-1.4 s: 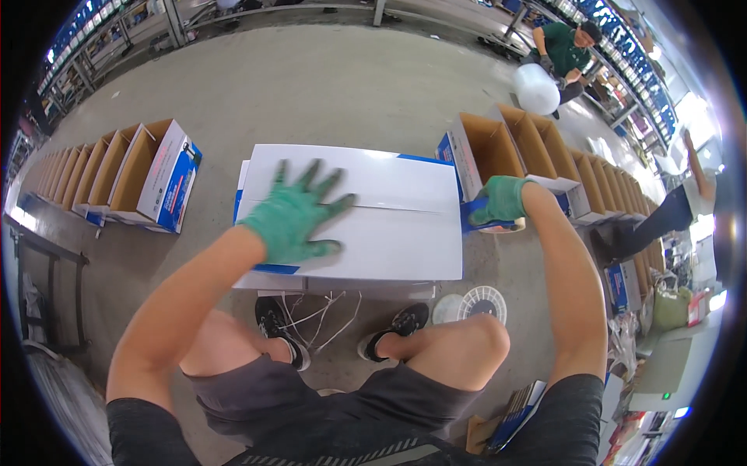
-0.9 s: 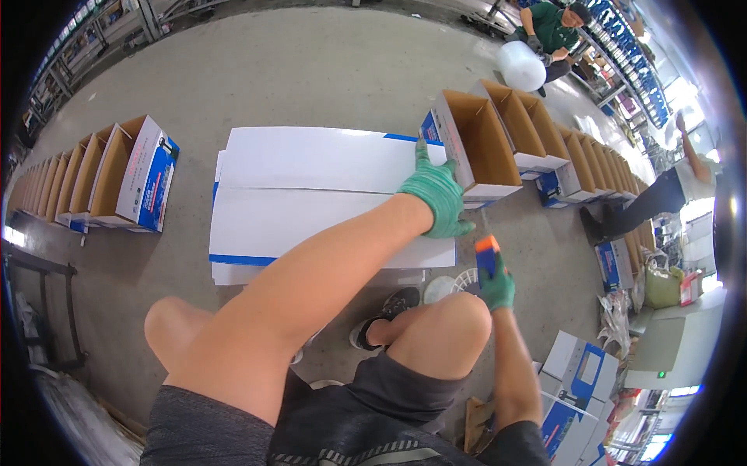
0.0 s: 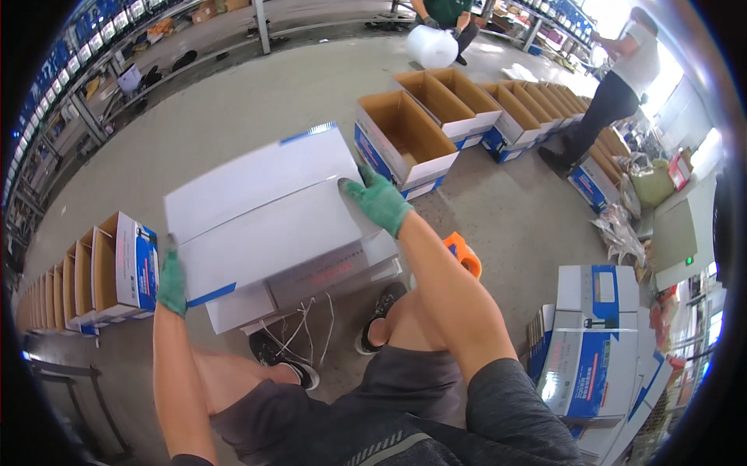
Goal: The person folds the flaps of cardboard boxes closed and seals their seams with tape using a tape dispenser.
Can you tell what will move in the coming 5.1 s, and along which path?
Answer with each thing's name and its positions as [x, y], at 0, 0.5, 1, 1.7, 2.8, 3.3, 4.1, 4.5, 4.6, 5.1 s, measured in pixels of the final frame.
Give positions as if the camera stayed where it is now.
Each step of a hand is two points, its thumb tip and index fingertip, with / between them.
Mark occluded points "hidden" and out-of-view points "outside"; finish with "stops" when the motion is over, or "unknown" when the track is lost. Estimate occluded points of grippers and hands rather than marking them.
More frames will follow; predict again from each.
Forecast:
white and blue cardboard box: [271, 219] [347, 144] [530, 186] [501, 207] [421, 239] stops
white and blue cardboard box: [251, 305] [251, 305] [251, 305] [291, 238] [262, 224] [226, 251] [222, 217] [236, 224] [223, 233] [225, 233]
left hand: [168, 233]/[182, 225] [216, 228]/[214, 189] [365, 203]/[370, 166] [224, 272]/[218, 258] [176, 249]/[180, 264] [126, 230]/[123, 237] [133, 207]/[148, 195] [157, 202]/[174, 195] [158, 203]/[155, 192] [187, 194]/[180, 177]
right hand: [344, 182]/[354, 160] [543, 158]/[481, 163] [574, 247]/[573, 241] [531, 243]/[533, 245] [388, 207]/[391, 211] [397, 145]/[398, 144] [355, 139]/[366, 137] [328, 199]/[312, 195] [331, 205]/[309, 210] [343, 247]/[332, 238]

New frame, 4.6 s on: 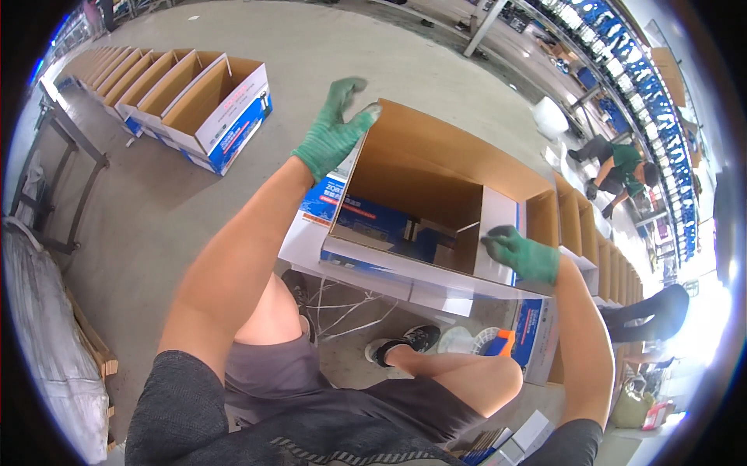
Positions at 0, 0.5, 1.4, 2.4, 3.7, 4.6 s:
orange and blue tape dispenser: [500, 345] [500, 345] [500, 345] [500, 345] [500, 220] [481, 227]
white and blue cardboard box: [432, 210] [432, 212] [438, 208] [427, 229] [423, 231] [409, 221]
left hand: [374, 113]/[372, 99] [404, 134]/[407, 113] [373, 172]/[360, 119] [364, 178]/[374, 158] [361, 181]/[374, 160] [446, 195]/[457, 225]
right hand: [500, 258]/[480, 245] [500, 303]/[482, 282] [478, 244]/[493, 221] [497, 249]/[507, 226] [519, 216]/[509, 202] [502, 228]/[488, 216]

